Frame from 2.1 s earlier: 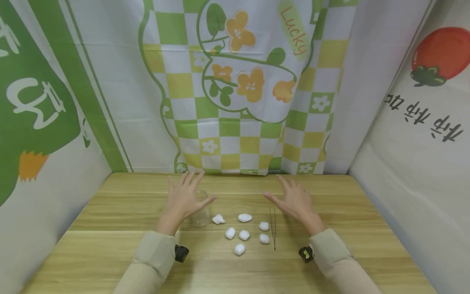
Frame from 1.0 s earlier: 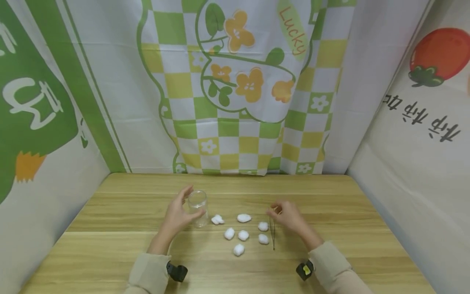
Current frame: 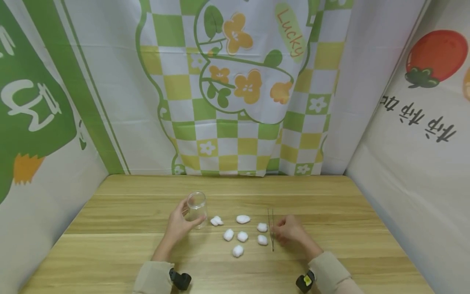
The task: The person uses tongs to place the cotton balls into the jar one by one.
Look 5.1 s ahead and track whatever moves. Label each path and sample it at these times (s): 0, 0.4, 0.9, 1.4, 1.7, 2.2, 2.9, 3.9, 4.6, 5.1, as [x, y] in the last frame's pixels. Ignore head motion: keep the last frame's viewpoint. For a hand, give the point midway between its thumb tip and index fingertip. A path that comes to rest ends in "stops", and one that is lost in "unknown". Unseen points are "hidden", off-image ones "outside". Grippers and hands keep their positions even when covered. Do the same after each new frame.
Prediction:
metal tongs: [271, 229] [272, 229] [272, 230] [272, 229] [273, 222] [272, 217] [271, 220] [260, 219] [260, 218] [257, 214]
right hand: [266, 229] [263, 233] [263, 233] [265, 232] [268, 225] [267, 218] [265, 216] [255, 217] [256, 217] [255, 212]

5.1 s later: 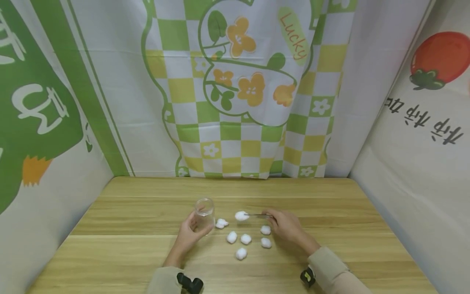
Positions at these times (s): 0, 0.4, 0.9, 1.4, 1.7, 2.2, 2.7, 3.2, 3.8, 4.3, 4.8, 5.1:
metal tongs: [261, 216] [258, 211] [254, 206] [249, 203] [243, 199] [235, 202] [229, 204] [228, 205] [237, 209] [239, 215] [240, 218] [238, 220]
oval white cotton ball: [242, 216] [238, 211] [234, 205] [228, 201] [222, 199] [214, 202] [207, 204] [208, 224] stops
right hand: [258, 214] [255, 210] [253, 205] [247, 201] [242, 199] [235, 201] [227, 202] [227, 204] [236, 208] [237, 214] [236, 217] [235, 219]

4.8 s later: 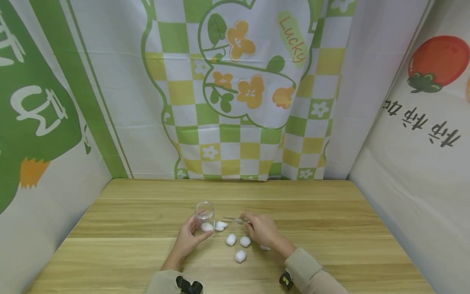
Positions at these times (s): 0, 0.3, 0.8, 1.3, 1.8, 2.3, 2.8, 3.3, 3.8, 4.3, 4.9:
metal tongs: [239, 220] [237, 223] [236, 226] [235, 227] [235, 226] [237, 223] [238, 214] [240, 209] [240, 206] [235, 204] [229, 205]
lumpy white cotton ball: [221, 226] [221, 226] [221, 226] [220, 227] [220, 226] [222, 224] [223, 213] [223, 206] [223, 204] [217, 203] [211, 203]
right hand: [236, 219] [235, 221] [233, 224] [231, 224] [232, 223] [235, 221] [238, 214] [238, 207] [238, 205] [233, 203] [228, 204]

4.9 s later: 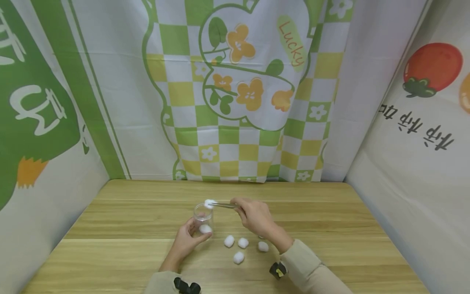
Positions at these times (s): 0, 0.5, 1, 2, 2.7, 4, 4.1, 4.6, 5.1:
metal tongs: [228, 206] [224, 208] [224, 209] [229, 208] [235, 209] [251, 215] [252, 215] [259, 216] [264, 217]
right hand: [226, 205] [224, 207] [223, 208] [227, 207] [234, 209] [248, 215] [250, 215] [256, 216] [263, 217]

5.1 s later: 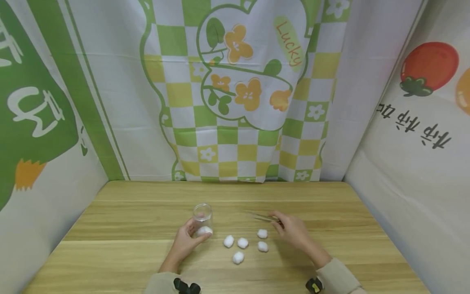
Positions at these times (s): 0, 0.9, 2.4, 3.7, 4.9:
metal tongs: [263, 217] [276, 227] [277, 234] [275, 224] [267, 216]
round white cotton ball: [263, 234] [263, 234] [262, 234] [260, 224] [252, 215]
right hand: [262, 217] [273, 224] [274, 233] [272, 223] [265, 216]

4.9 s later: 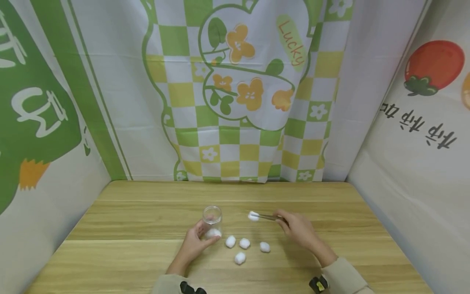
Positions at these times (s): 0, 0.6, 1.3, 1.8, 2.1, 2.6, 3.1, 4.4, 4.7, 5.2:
metal tongs: [269, 216] [260, 213] [254, 211] [243, 211] [239, 210] [235, 210] [232, 210] [236, 213] [239, 213] [243, 214]
round white cotton ball: [253, 216] [245, 212] [239, 210] [228, 210] [224, 210] [219, 209] [216, 209] [216, 229] stops
right hand: [267, 217] [260, 213] [253, 211] [244, 211] [240, 210] [236, 209] [233, 210] [235, 213] [238, 213] [243, 213]

